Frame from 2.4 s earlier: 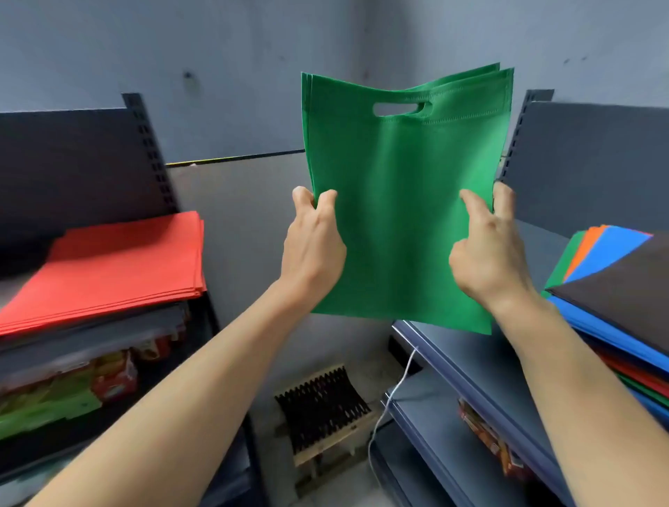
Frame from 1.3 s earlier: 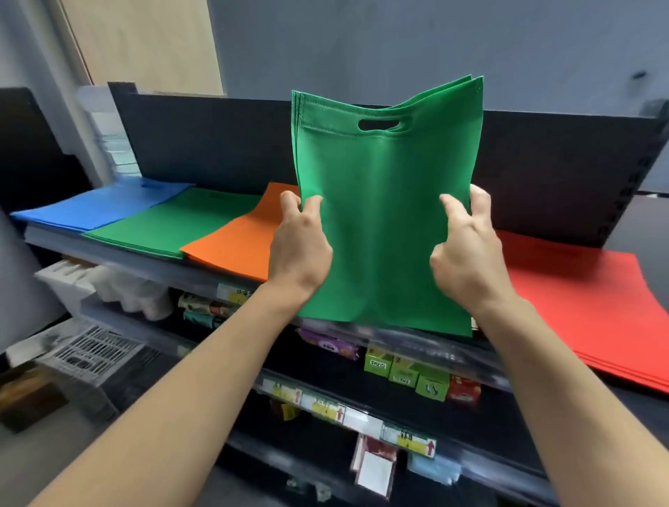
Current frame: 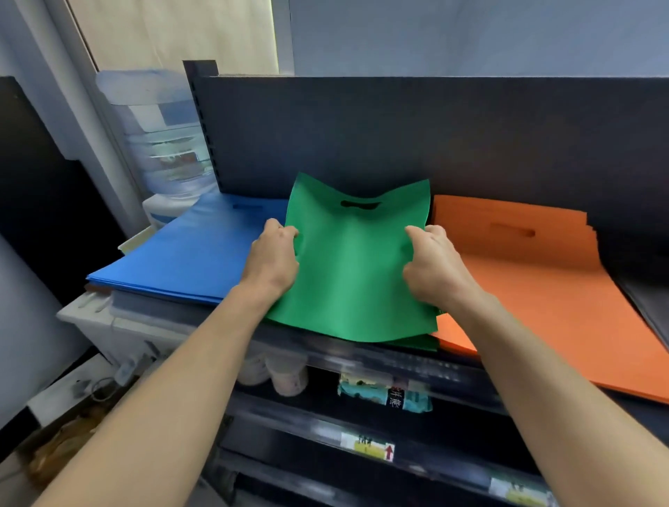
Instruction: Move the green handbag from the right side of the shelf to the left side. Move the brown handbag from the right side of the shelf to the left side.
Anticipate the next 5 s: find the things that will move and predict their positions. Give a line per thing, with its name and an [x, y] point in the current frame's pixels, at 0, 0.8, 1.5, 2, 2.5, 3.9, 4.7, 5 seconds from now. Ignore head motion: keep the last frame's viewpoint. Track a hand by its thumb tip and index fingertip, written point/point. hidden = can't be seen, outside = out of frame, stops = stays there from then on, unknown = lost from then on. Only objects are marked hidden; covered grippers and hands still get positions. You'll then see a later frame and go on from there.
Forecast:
green handbag: [355, 267] [319, 260] stops
left hand: [277, 248]/[291, 223] [494, 184]/[512, 165] unknown
right hand: [419, 263]/[411, 239] [555, 214]/[559, 190] unknown

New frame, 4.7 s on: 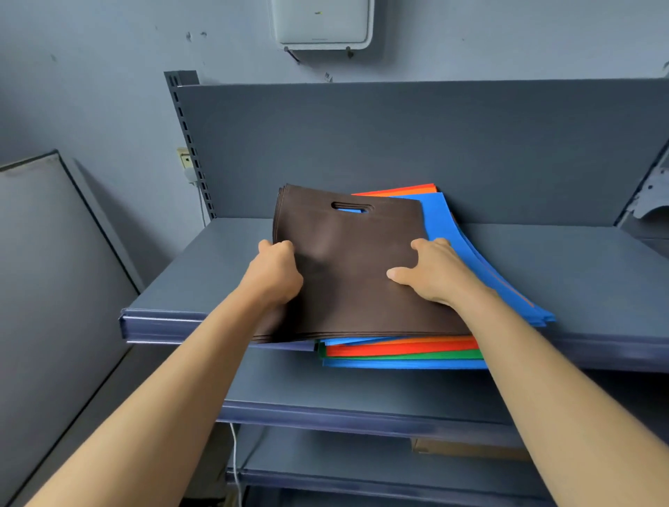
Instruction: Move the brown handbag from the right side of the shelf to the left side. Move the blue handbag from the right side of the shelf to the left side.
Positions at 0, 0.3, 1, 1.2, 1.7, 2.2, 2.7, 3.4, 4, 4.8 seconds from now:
brown handbag: [353, 267] [334, 267] outside hidden hidden hidden hidden hidden hidden hidden
left hand: [280, 272]/[287, 256] [259, 269]/[265, 243] outside unknown
right hand: [388, 267]/[412, 247] [390, 269]/[401, 232] [121, 333]/[52, 267] outside unknown

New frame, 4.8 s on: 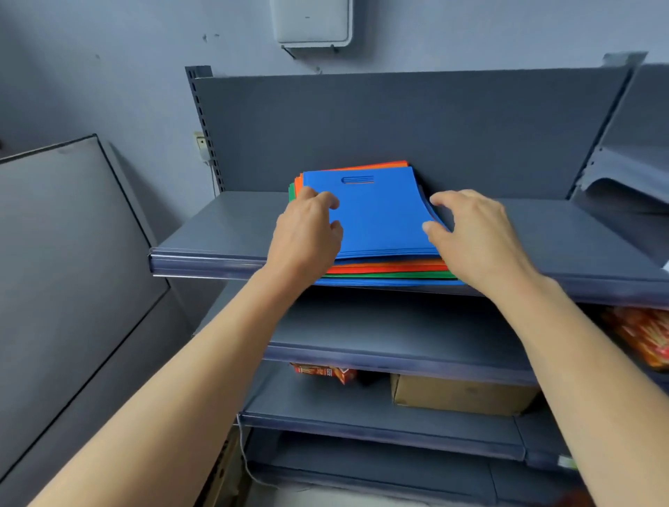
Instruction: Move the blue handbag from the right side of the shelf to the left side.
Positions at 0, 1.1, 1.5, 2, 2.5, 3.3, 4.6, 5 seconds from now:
left hand: [332, 216]/[334, 196] [325, 225]/[317, 215] [319, 223]/[327, 218] [325, 227]/[326, 215] [327, 223]/[322, 213] [321, 219]/[329, 223] [318, 216]/[325, 210] [318, 218]/[324, 211]
right hand: [432, 216]/[436, 188] [381, 228]/[406, 215] stops

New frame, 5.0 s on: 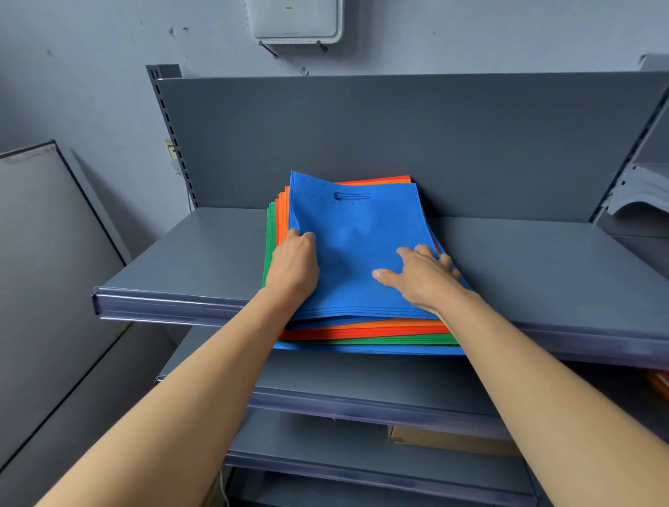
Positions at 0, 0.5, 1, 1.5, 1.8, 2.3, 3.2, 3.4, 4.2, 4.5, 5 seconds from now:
blue handbag: [361, 249] [361, 247] [357, 249] [357, 249] [357, 248] [358, 248] [372, 245] [377, 246] [301, 262] [279, 263] outside
left hand: [298, 253]/[306, 242] [297, 253]/[310, 241] [294, 254]/[301, 241] [296, 255]/[305, 236] [299, 257]/[309, 240] [298, 252]/[306, 234] [309, 245]/[317, 254] [319, 241]/[331, 243] [239, 266]/[244, 251] [198, 255]/[206, 232] outside
right hand: [376, 268]/[402, 249] [375, 268]/[402, 251] [376, 268]/[401, 250] [376, 267]/[401, 250] [376, 267]/[402, 249] [377, 265]/[403, 248] [386, 258]/[415, 245] [386, 258]/[415, 245] [332, 252]/[357, 223] [343, 238]/[339, 216] [126, 275]/[89, 242]

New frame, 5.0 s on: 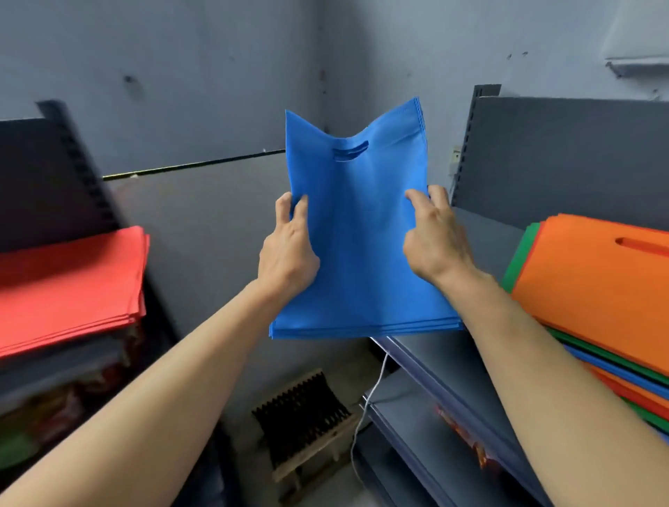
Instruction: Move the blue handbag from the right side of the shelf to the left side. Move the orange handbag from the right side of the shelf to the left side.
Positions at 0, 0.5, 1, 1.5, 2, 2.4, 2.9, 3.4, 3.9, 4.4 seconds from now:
blue handbag: [359, 235] [130, 239] outside outside hidden hidden hidden outside outside outside
left hand: [295, 252]/[303, 195] outside outside unknown
right hand: [423, 229]/[411, 201] [138, 241]/[121, 179] outside outside unknown

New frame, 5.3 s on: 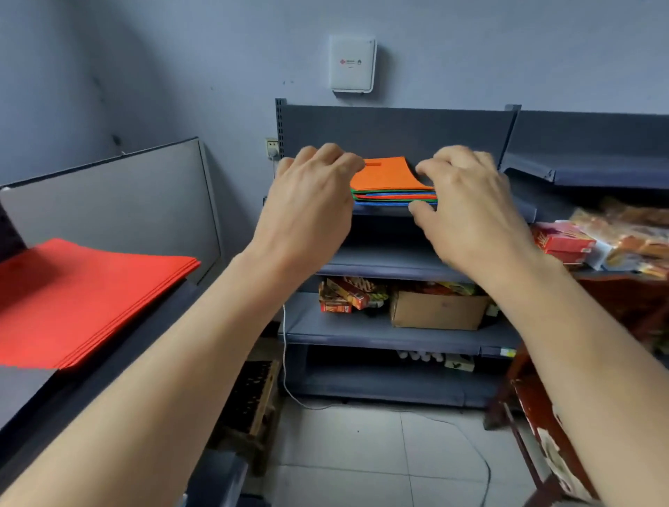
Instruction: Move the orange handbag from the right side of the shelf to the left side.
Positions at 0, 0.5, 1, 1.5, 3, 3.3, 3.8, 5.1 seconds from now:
orange handbag: [382, 175] [382, 175] [382, 175] [382, 175] [386, 174] [388, 174] [387, 173] [339, 158]
left hand: [331, 181]/[354, 158] [346, 149]/[360, 137] [375, 141]/[380, 135] [362, 164]/[363, 159] [364, 179]/[364, 170] [365, 179]/[365, 170] [365, 175]/[365, 158] [310, 164]/[306, 151]
right hand: [419, 198]/[423, 169] [398, 167]/[403, 153] [414, 154]/[418, 147] [407, 162]/[412, 157] [392, 187]/[408, 183] [393, 187]/[408, 183] [393, 186]/[407, 182] [368, 160]/[361, 151]

